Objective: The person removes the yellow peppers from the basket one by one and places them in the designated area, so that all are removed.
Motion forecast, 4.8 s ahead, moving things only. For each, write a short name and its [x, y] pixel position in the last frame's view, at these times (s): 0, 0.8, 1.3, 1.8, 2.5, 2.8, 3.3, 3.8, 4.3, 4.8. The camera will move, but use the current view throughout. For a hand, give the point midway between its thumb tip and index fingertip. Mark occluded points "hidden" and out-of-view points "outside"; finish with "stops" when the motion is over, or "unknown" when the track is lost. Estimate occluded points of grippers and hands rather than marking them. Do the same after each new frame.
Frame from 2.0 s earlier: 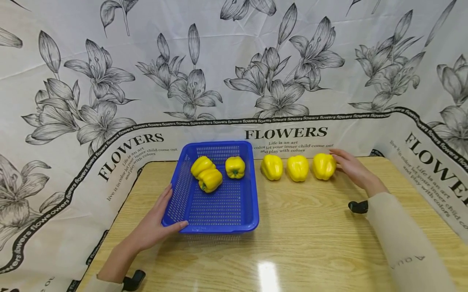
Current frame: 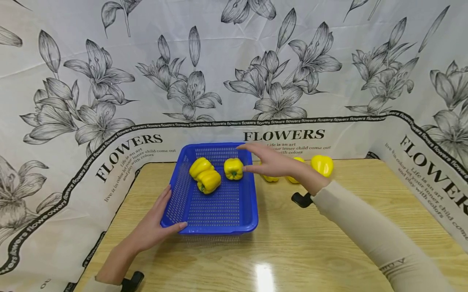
yellow bell pepper: [209, 182] [209, 181] [207, 182] [206, 183] [210, 180] [205, 176] [204, 164] [214, 163] [236, 167] [255, 170]
right hand: [247, 158] [212, 175] [211, 181] [211, 181] [213, 177] [211, 168] [215, 155] [226, 153] [247, 159] [266, 162]

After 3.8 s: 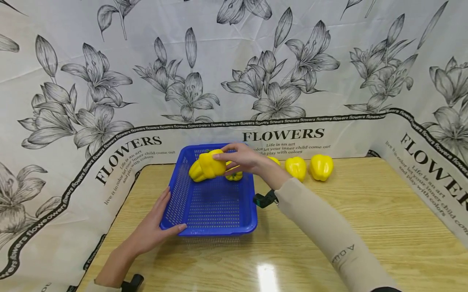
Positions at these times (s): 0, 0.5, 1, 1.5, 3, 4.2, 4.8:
yellow bell pepper: [213, 164] [235, 168] [254, 171] [270, 179] [276, 196] [276, 192] [276, 192]
right hand: [224, 154] [246, 159] [264, 163] [281, 171] [285, 189] [292, 180] [278, 166]

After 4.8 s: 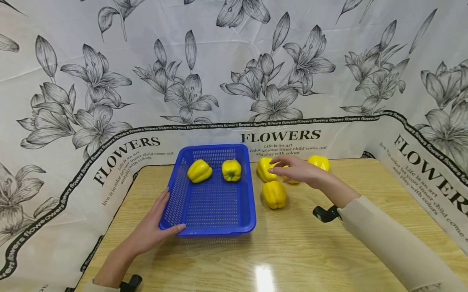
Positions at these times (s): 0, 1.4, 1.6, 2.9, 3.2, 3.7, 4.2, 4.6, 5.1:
yellow bell pepper: [200, 171] [200, 171] [198, 170] [192, 169] [189, 166] [190, 165] [198, 172] [209, 177] [220, 181]
right hand: [276, 166] [212, 162] [212, 165] [201, 164] [199, 160] [199, 158] [207, 166] [217, 171] [229, 175]

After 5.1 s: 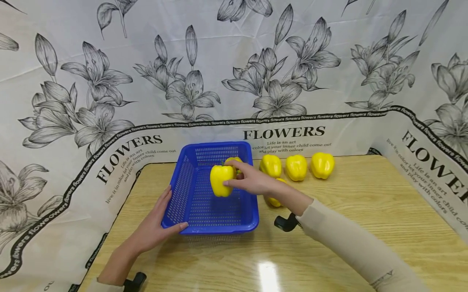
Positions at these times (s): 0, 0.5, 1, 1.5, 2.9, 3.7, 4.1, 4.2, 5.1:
yellow bell pepper: [222, 180] [240, 181] [257, 176] [279, 180] [306, 193] stops
right hand: [231, 173] [248, 172] [267, 168] [287, 173] [316, 183] [318, 181] [320, 176] [318, 173] [278, 165]

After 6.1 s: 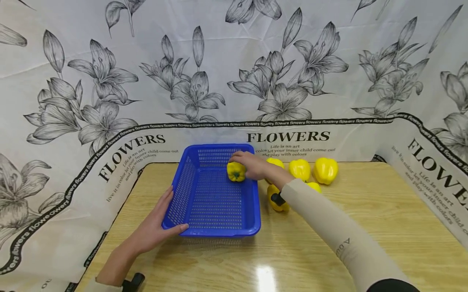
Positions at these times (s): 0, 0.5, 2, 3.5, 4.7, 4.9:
yellow bell pepper: [236, 171] [236, 171] [225, 173] [250, 161] [298, 169] [308, 170]
right hand: [245, 166] [241, 168] [234, 169] [262, 151] [310, 159] [320, 160]

